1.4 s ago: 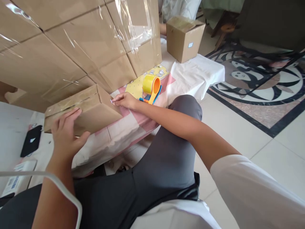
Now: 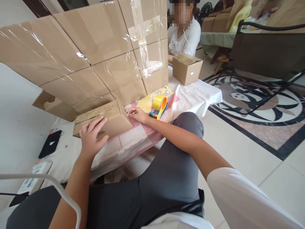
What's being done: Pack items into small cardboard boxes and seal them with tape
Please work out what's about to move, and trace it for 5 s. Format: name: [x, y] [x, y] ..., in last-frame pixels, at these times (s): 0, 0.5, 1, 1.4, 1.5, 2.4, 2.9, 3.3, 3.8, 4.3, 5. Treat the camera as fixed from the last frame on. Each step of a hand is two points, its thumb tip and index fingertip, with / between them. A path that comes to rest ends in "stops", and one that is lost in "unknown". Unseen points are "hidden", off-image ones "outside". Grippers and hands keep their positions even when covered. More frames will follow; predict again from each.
small cardboard box: [103, 121] [105, 121] [107, 122] [106, 125] [105, 124] [110, 124] [109, 125] [166, 84] [196, 86] [196, 84] [196, 78]
small cardboard box: [53, 106] [53, 106] [53, 106] [53, 106] [53, 106] [53, 106] [53, 106] [53, 106] [53, 106] [53, 106] [65, 101]
small white label sticker: [127, 113] [127, 115] [127, 117] [127, 118] [127, 120] hidden hidden hidden hidden hidden hidden
left hand: [107, 131]/[106, 119] [107, 131]/[107, 119] [107, 131]/[108, 118] [98, 130]/[101, 122] [98, 130]/[101, 124] [101, 131]/[105, 125] [69, 132]/[83, 131] [97, 130]/[103, 132] [113, 122]/[114, 126] [61, 113]/[71, 118] [63, 108]/[59, 108]
right hand: [126, 115]/[125, 113] [124, 115]/[124, 112] [127, 115]/[126, 106] [127, 121]/[126, 114] [126, 123]/[126, 121] [122, 125]/[126, 126] [118, 136]/[123, 106] [168, 106]/[196, 75] [199, 89]/[228, 78] unknown

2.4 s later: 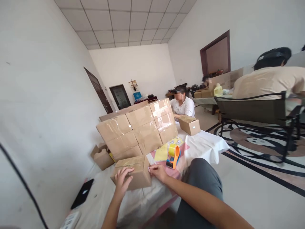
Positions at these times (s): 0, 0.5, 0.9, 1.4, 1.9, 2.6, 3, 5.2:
small cardboard box: [133, 172] [132, 173] [175, 137] [201, 136] [199, 134] [196, 131] stops
small cardboard box: [102, 157] [102, 157] [102, 157] [102, 157] [102, 157] [105, 153] [99, 156] [135, 166]
yellow product carton: hidden [110, 154] [110, 154] [110, 154] [110, 154] [110, 154] [106, 153] [140, 143]
left hand: [131, 176]/[134, 171] [110, 176]/[116, 177] [127, 176]/[129, 178] [138, 169]/[137, 173] [103, 162]/[107, 166] [101, 158]/[98, 158] [92, 161]/[95, 160] [115, 164]/[120, 167]
right hand: [147, 170]/[148, 172] [143, 181]/[147, 155] [177, 152]/[189, 134] [199, 139]/[216, 131] unknown

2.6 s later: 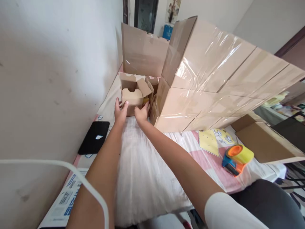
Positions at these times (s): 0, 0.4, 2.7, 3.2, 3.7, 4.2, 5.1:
small cardboard box: [132, 97] [126, 97] [223, 170] [230, 178] [225, 172] [231, 173] [228, 169]
yellow product carton: [146, 102] [139, 100] outside [219, 164] [224, 161] [224, 161] hidden
left hand: [126, 102]/[118, 98] [114, 99]/[116, 100] [200, 154]/[190, 153] [212, 163]/[201, 150] [194, 148]/[184, 129] [204, 153]/[192, 139] [223, 174]/[222, 160]

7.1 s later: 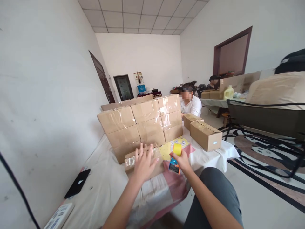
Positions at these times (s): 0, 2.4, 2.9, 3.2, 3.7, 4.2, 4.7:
orange and blue tape dispenser with yellow tape: [176, 158] hidden [191, 144] [180, 153] [183, 150] stops
left hand: [157, 158]/[152, 148] [185, 165]/[184, 173] [172, 168]/[170, 180] [171, 165]/[170, 164] [165, 163]/[163, 159] [144, 157]/[143, 155] [150, 163]/[141, 146]

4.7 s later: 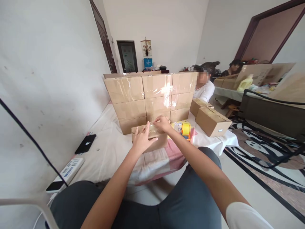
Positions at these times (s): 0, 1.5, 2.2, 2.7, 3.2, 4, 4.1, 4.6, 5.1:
small cardboard box: [150, 137] [144, 137] stops
small white label sticker: hidden hidden hidden hidden hidden [186, 113] [179, 118] [168, 126] [167, 132]
left hand: [156, 138]/[149, 122] [150, 140]/[152, 135] stops
right hand: [154, 123]/[154, 125] [183, 124]/[183, 122] [189, 122]/[187, 123] [185, 126]/[187, 126] [189, 123]/[188, 123] [184, 114]/[182, 114] [176, 118]/[175, 119] [166, 126]/[165, 128] unknown

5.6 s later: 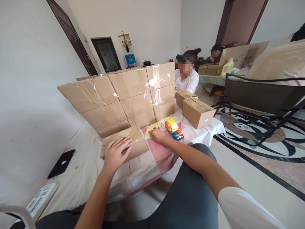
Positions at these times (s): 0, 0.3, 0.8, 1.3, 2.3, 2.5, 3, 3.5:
right hand: [151, 135]/[151, 138] [150, 132]/[148, 133] [144, 134]/[144, 134] [144, 137]/[141, 132] [145, 144]/[141, 135] [145, 144]/[141, 138] [144, 141]/[143, 139] [146, 142]/[144, 137]

